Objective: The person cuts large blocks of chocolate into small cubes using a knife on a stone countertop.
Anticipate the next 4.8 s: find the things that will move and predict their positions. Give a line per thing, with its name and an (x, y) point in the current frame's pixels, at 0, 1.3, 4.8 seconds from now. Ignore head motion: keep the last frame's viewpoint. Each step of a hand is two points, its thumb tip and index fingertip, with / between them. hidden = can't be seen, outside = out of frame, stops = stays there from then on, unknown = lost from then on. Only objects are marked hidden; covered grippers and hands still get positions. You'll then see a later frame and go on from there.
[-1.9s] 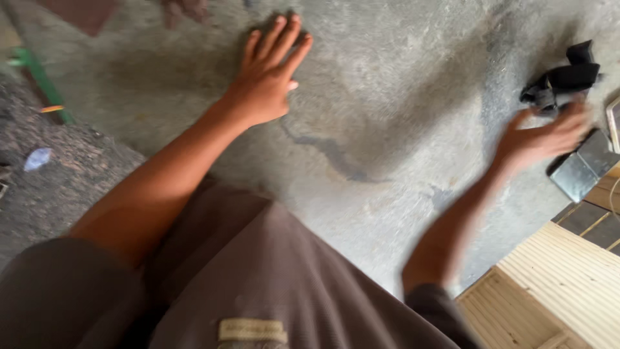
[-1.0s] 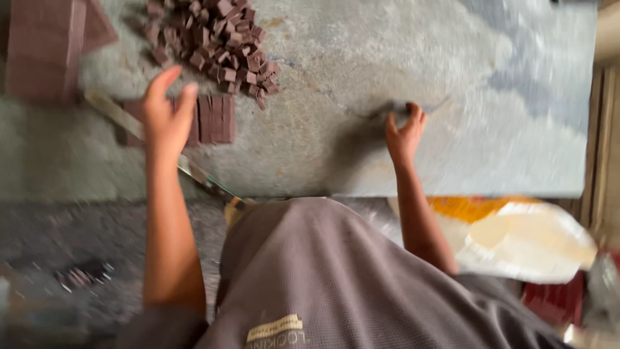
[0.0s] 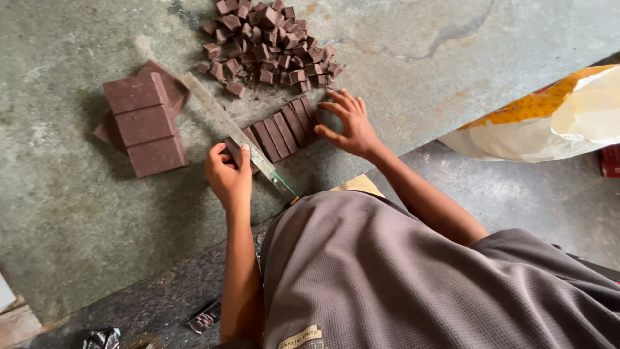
long knife with green handle: (240, 139) (277, 132) (285, 149)
left hand: (243, 147)/(223, 146) (262, 161)/(242, 149) unknown
right hand: (318, 130)/(323, 102) (308, 166)/(301, 145) (296, 169)/(291, 155)

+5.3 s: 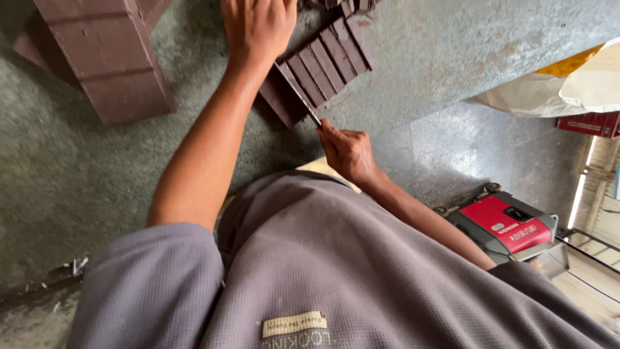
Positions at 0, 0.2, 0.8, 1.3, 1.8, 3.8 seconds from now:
long knife with green handle: (294, 89) (293, 88) (291, 88) (294, 94) (291, 94) (264, 99)
right hand: (321, 132)/(321, 119) (319, 134)/(321, 122) (319, 134)/(319, 123) (319, 138)/(320, 125) (314, 139)/(314, 124) (295, 142)/(292, 128)

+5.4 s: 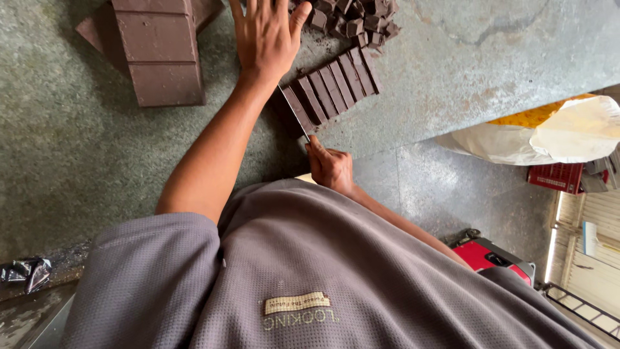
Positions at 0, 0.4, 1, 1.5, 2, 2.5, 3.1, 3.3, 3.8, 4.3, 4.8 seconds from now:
long knife with green handle: (292, 109) (291, 111) (289, 109) (288, 107) (288, 107) (290, 109) (293, 93) (328, 62) (385, 51) (372, 58) (354, 96)
chocolate block sliced into strips: (325, 92) (325, 92) (325, 92) (325, 92) (325, 92) (325, 92) (325, 92) (325, 92) (326, 94) (334, 93) (307, 116)
right hand: (309, 149)/(311, 136) (309, 150)/(310, 138) (306, 149)/(309, 137) (307, 149)/(308, 137) (305, 147)/(306, 134) (307, 147)/(307, 132) (320, 139)/(322, 125) (344, 117)/(347, 109) (395, 80)/(393, 75) (387, 78)/(382, 75) (364, 110)/(363, 113)

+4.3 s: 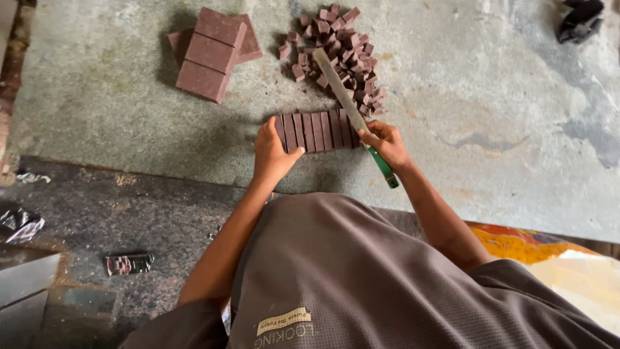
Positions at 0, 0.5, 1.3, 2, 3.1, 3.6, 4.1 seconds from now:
long knife with green handle: (354, 114) (331, 136) (342, 150) (325, 141) (317, 133) (318, 139) (318, 138)
chocolate block sliced into strips: (318, 131) (289, 137) (305, 132) stops
left hand: (302, 149)/(272, 116) (290, 153)/(255, 102) (295, 177)/(265, 119) (306, 186)/(278, 131) (302, 75)/(288, 76) (301, 77)/(286, 83) (317, 58)/(296, 22)
right hand: (361, 132)/(361, 132) (336, 150)/(336, 153) (343, 179)/(352, 167) (336, 174)/(337, 156) (327, 175)/(331, 156) (328, 188)/(333, 175) (328, 183)/(334, 172)

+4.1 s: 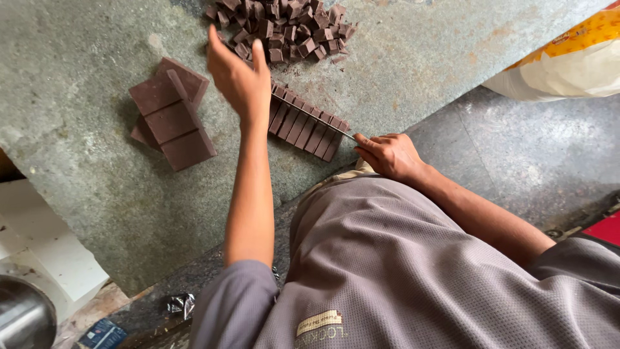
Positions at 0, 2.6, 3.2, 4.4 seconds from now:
right hand: (358, 152)/(356, 138) (356, 145)/(349, 120) (353, 144)/(347, 124) (351, 150)/(347, 135)

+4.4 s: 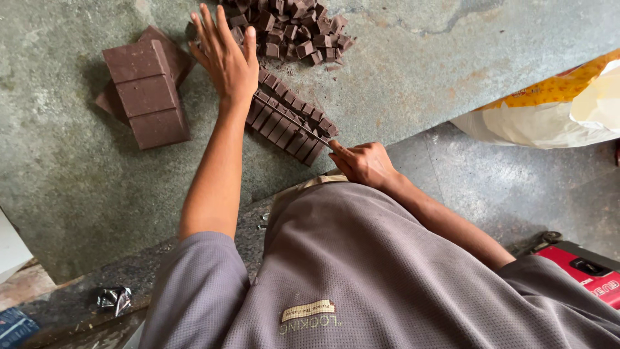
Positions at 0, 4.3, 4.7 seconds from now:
long knife with green handle: (298, 125) (283, 117) (285, 120)
right hand: (332, 158)/(330, 142) (322, 157)/(317, 137) (324, 158)/(319, 136)

